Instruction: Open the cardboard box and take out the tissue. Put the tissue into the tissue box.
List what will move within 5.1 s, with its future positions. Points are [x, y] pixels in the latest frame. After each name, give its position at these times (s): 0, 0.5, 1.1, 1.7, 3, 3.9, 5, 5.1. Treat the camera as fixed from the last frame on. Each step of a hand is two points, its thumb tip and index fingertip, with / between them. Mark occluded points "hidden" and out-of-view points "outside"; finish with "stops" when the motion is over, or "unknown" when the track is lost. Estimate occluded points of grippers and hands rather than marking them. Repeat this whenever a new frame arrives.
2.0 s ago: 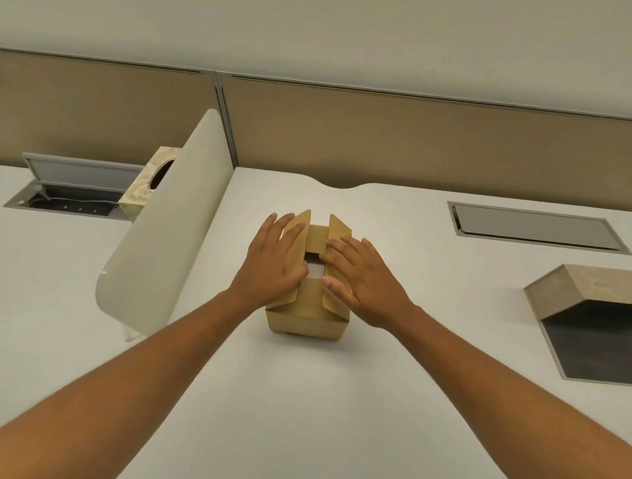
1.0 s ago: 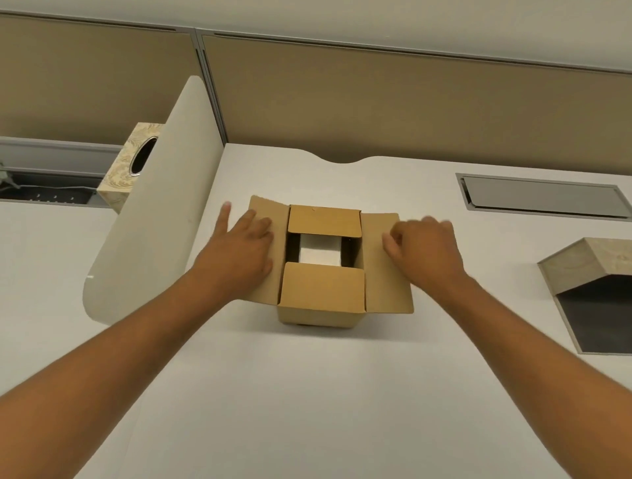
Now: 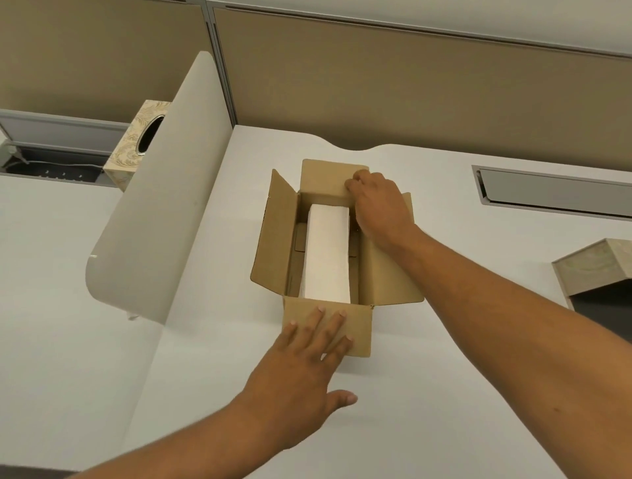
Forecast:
brown cardboard box: [329, 259] [333, 251] [336, 251] [332, 249] [304, 238] stops
stack of white tissues: [327, 254] [327, 254] [324, 262] [320, 264] hidden outside outside outside
left hand: [357, 391]/[355, 328] [358, 330]/[349, 291] [317, 339]/[338, 310] [309, 328]/[341, 297] [522, 214]/[496, 221] outside outside outside
right hand: [371, 203]/[356, 194] [325, 240]/[347, 217] [329, 247]/[339, 246] [322, 248]/[332, 249] [572, 212]/[553, 219] outside outside outside

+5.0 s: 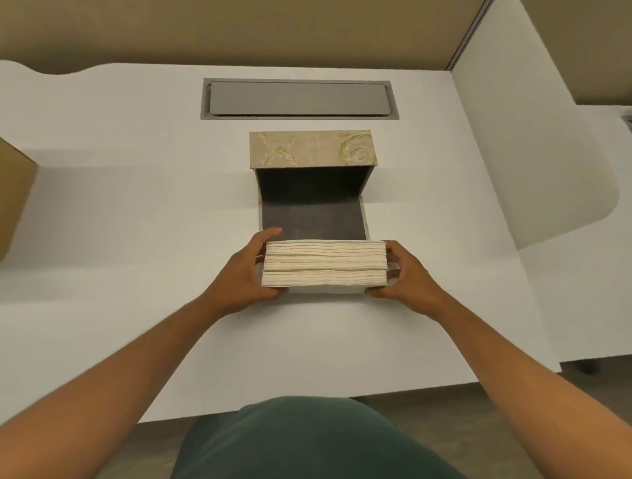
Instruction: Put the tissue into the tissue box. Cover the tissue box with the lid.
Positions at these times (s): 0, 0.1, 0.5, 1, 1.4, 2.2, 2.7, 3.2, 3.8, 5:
stack of white tissues: [325, 264] [329, 269] [338, 280] [337, 252] [325, 222] [323, 216] [322, 215] [327, 217] [322, 220] [331, 225]
beige patterned tissue box with hinged lid: [312, 180] [312, 180] [312, 180] [312, 180] [312, 180] [312, 180] [312, 180] [312, 180] [311, 171] [313, 197]
left hand: [289, 291]/[281, 234] [289, 294]/[280, 240] [294, 303]/[286, 262] [286, 242]/[277, 226] [280, 209]/[275, 224] [260, 203]/[261, 210] [259, 206]/[259, 211] [314, 231]/[314, 211] [325, 245]/[329, 219] [294, 238]/[289, 165]
right hand: [366, 296]/[370, 250] [364, 300]/[369, 246] [369, 298]/[371, 257] [368, 249]/[366, 234] [352, 209]/[358, 217] [367, 200]/[362, 212] [365, 199]/[363, 210] [374, 197]/[368, 212] [316, 178]/[313, 133] [336, 235]/[336, 163]

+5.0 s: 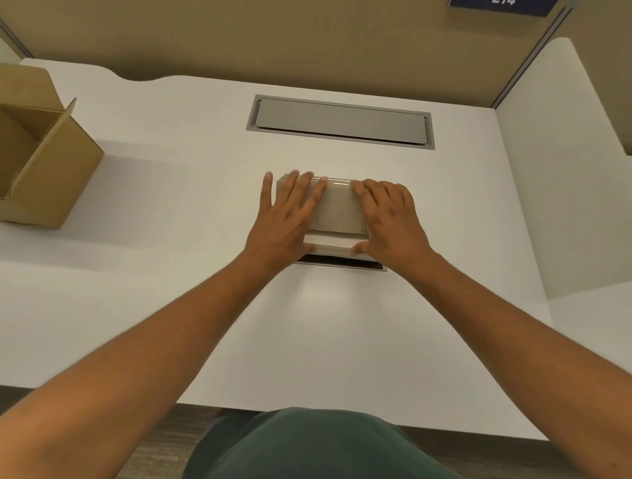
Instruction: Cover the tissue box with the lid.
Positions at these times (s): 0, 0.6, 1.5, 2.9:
beige patterned tissue box with hinged lid: [336, 213] [338, 221] [337, 229] [338, 176]
left hand: [310, 249]/[315, 179] [304, 248]/[313, 211] [301, 261]/[312, 234] [335, 201]/[312, 152]
right hand: [351, 252]/[360, 183] [360, 258]/[358, 216] [374, 259]/[355, 236] [339, 201]/[364, 162]

